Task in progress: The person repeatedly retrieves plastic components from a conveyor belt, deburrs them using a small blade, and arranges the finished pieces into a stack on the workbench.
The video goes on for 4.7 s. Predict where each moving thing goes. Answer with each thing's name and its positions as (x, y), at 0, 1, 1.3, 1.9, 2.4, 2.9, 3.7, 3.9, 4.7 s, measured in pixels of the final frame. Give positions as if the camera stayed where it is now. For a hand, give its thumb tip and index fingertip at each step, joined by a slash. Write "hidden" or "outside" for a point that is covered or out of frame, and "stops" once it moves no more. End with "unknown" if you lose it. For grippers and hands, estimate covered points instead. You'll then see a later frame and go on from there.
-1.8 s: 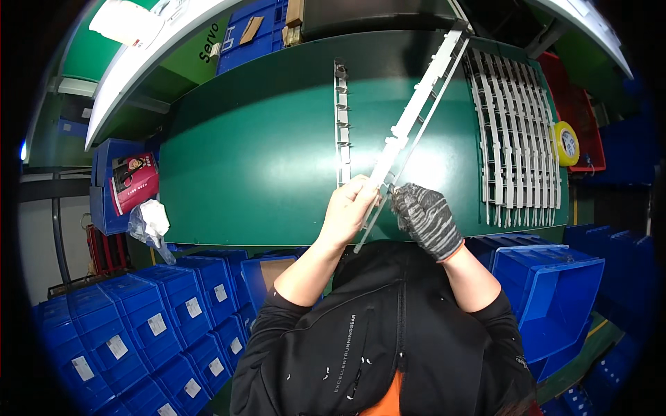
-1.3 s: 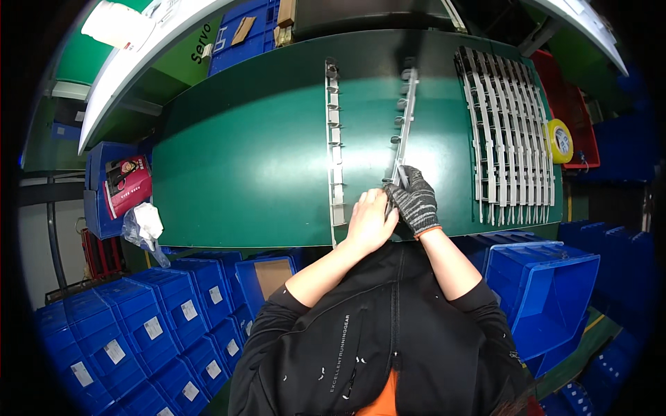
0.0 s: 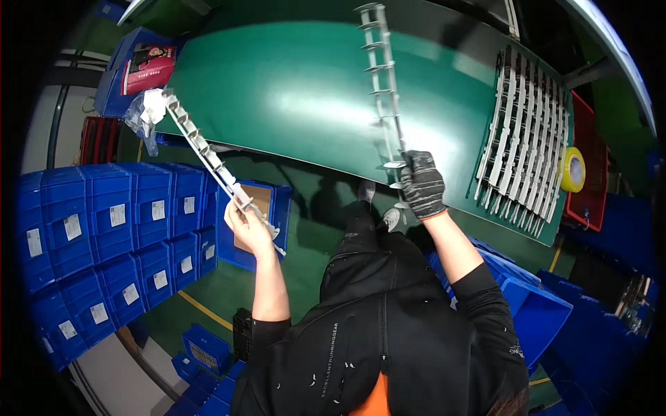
long grey plastic louver rail: (385, 104) (426, 103) (434, 103) (445, 122) (442, 109) (435, 99) (486, 111) stops
long grey plastic louver rail: (213, 164) (406, 82) (414, 79) (426, 105) (426, 106) (428, 94) (479, 106) stops
small deburring blade: hidden (445, 133) (452, 136) (457, 147) hidden hidden (415, 157) (408, 150) (427, 166)
left hand: (245, 207)/(234, 196) (392, 126)/(399, 115) (396, 117)/(404, 109) (407, 132)/(413, 122) (411, 151)/(413, 139) (422, 110)/(414, 102) (473, 100)/(466, 93) (455, 71)/(445, 60) (357, 65)/(349, 56)
right hand: (406, 168)/(408, 156) (425, 142)/(425, 135) (435, 146)/(430, 138) (440, 158)/(436, 150) (426, 160)/(444, 148) (417, 151)/(432, 136) (407, 166)/(416, 163) (402, 157)/(412, 154) (422, 169)/(418, 184)

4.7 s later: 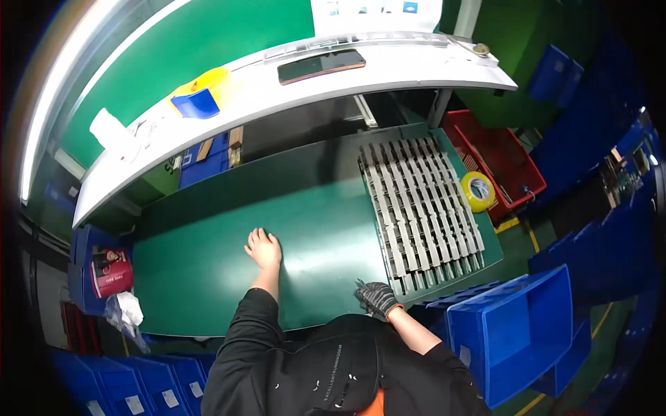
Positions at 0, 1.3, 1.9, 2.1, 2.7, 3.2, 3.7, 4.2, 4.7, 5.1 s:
long grey plastic louver rail: hidden (257, 110) (277, 104) (310, 94) (284, 191) (284, 264) (294, 267) (309, 279) (301, 285) (302, 285)
long grey plastic louver rail: hidden (325, 88) (325, 88) (325, 92) (306, 183) (300, 244) stops
small deburring blade: (360, 284) hidden hidden hidden hidden (340, 291) (355, 220) (343, 231) (330, 252) (336, 256)
left hand: (269, 235)/(260, 230) (250, 135)/(246, 123) (280, 118)/(279, 109) (318, 111)/(319, 103) (293, 251)/(292, 245) (292, 271)/(274, 261) (299, 283)/(291, 265) (301, 278)/(317, 269) (296, 282)/(307, 275) (296, 283)/(308, 277)
right hand: (357, 290)/(362, 300) (353, 298)/(357, 305) (349, 300)/(354, 305) (350, 302)/(354, 307) (350, 298)/(356, 298) (341, 296)/(343, 303) (341, 232)/(339, 230) (328, 244)/(326, 248) (345, 266)/(332, 253) (341, 267)/(337, 268)

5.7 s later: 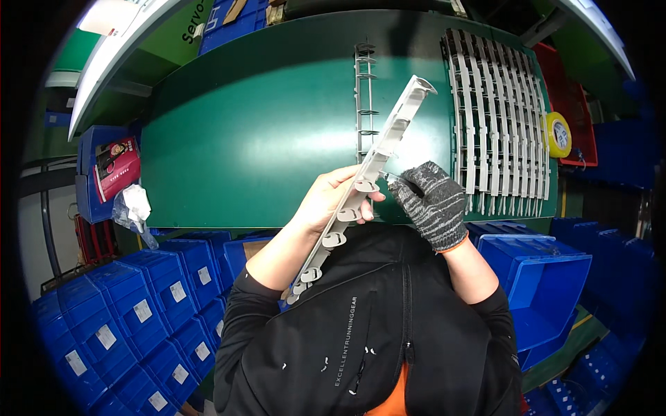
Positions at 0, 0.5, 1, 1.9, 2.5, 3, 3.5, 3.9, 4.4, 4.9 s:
long grey plastic louver rail: (364, 181) (362, 185) (359, 178) (381, 187) (405, 167) (412, 172) (418, 154) (417, 158) (380, 146) (411, 118)
small deburring blade: (391, 178) (410, 153) (423, 156) (429, 156) (432, 156) (429, 160) (419, 159) (411, 158) (402, 156) (417, 136)
left hand: (361, 177)/(374, 170) (361, 179)/(375, 175) (358, 174)/(372, 173) (376, 177)/(393, 184) (363, 192)/(382, 177) (368, 191)/(385, 181) (376, 179)/(381, 165) (376, 191)/(380, 182) (378, 193)/(374, 182) (376, 183)/(375, 161)
right hand: (402, 186)/(406, 179) (422, 162)/(420, 165) (428, 165)/(423, 166) (445, 145)/(420, 142) (441, 158)/(434, 161) (432, 164)/(426, 163) (440, 149)/(443, 136) (440, 156)/(436, 153) (411, 167)/(410, 157) (402, 151)/(400, 148)

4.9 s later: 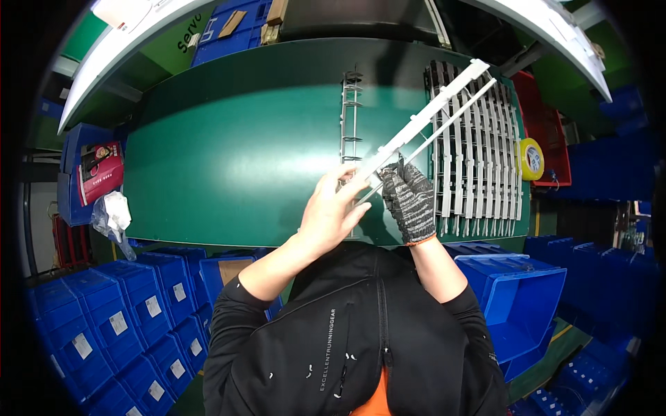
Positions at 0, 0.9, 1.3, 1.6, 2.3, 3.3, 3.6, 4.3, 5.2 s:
long grey plastic louver rail: (401, 146) (378, 131) (383, 150) (393, 140) (339, 128) (308, 137) stops
long grey plastic louver rail: (351, 144) (351, 144) (351, 144) (351, 144) (351, 144) (261, 153) (237, 181) (308, 218) (315, 222)
small deburring blade: (401, 161) (362, 188) (405, 156) (384, 160) (342, 170) (388, 168) (404, 168) (352, 184) (358, 189)
left hand: (361, 204)/(361, 183) (344, 184)/(345, 187) (338, 182)/(343, 193) (349, 189)/(353, 168) (295, 155)/(320, 160) (205, 96)/(219, 98) (222, 103)/(224, 88) (342, 164)/(346, 172) (349, 172)/(354, 181)
right hand: (386, 175)/(384, 172) (367, 198)/(362, 200) (400, 167)/(392, 168) (389, 141)/(381, 145) (347, 178)/(346, 180) (339, 230)/(334, 213) (409, 172)/(385, 184) (358, 196)/(362, 196) (364, 203)/(364, 196)

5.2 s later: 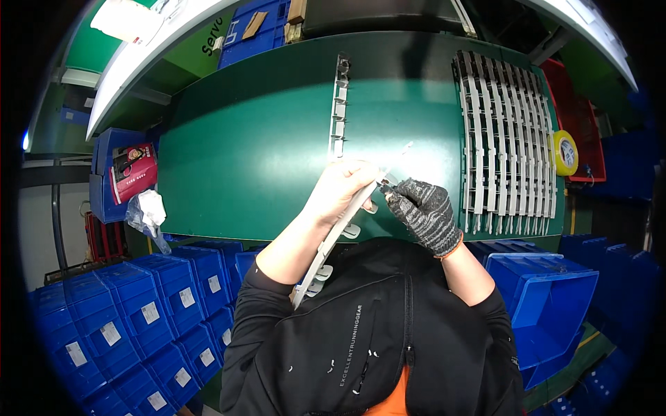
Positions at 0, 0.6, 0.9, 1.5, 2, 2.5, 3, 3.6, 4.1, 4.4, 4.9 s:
long grey plastic louver rail: (343, 220) (343, 224) (353, 199) (190, 195) (371, 170) (365, 192) (353, 185) (359, 187) (359, 189) (361, 180) (370, 182)
small deburring blade: (385, 187) (417, 171) (410, 166) (452, 211) (433, 203) (409, 192) (377, 180) (394, 178) (417, 163) (405, 162) (400, 158)
left hand: (375, 171)/(381, 180) (370, 173)/(376, 179) (374, 180)/(374, 179) (83, 248)/(99, 257) (196, 193)/(217, 203) (363, 151)/(386, 179) (354, 150)/(368, 159) (363, 148)/(375, 162) (365, 151)/(378, 167) (366, 157)/(369, 166) (376, 169)/(370, 182)
right hand: (391, 201)/(391, 194) (406, 185)/(400, 195) (388, 186)/(388, 195) (443, 226)/(445, 224) (462, 131)/(460, 127) (391, 143)/(396, 139) (384, 191)/(392, 188) (402, 187)/(406, 187) (423, 178)/(423, 177) (419, 177)/(410, 182) (409, 172)/(409, 169)

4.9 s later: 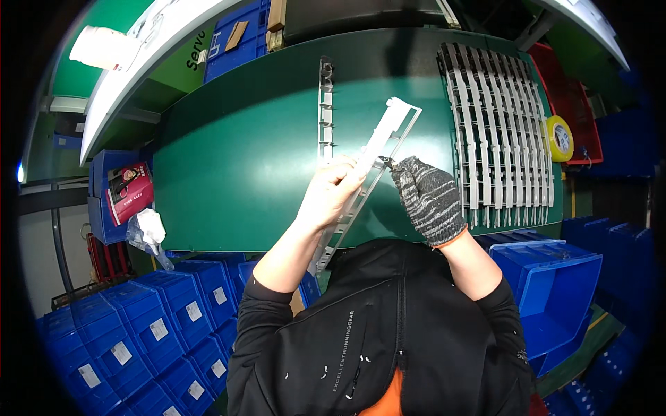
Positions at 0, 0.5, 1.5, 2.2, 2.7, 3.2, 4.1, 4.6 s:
long grey plastic louver rail: (326, 137) (326, 137) (326, 137) (326, 137) (326, 137) (326, 137) (326, 137) (323, 153)
long grey plastic louver rail: (359, 187) (368, 195) (401, 138) (399, 131) (373, 139) (429, 137) (490, 188) (427, 188)
small deburring blade: (387, 161) (407, 154) (400, 166) (384, 175) (407, 159) (448, 154) hidden hidden
left hand: (364, 175)/(359, 188) (367, 180)/(370, 192) (337, 189)/(334, 215) (353, 185)/(363, 196) (363, 192)/(363, 199) (384, 200)/(381, 190) (435, 290)/(448, 274) (327, 176)/(316, 162)
right hand: (397, 175)/(397, 172) (399, 174)/(393, 171) (406, 182)/(401, 176) (395, 187)/(395, 184) (408, 172)/(400, 176) (439, 174)/(441, 159) (476, 247)/(484, 231) (425, 233)/(432, 222)

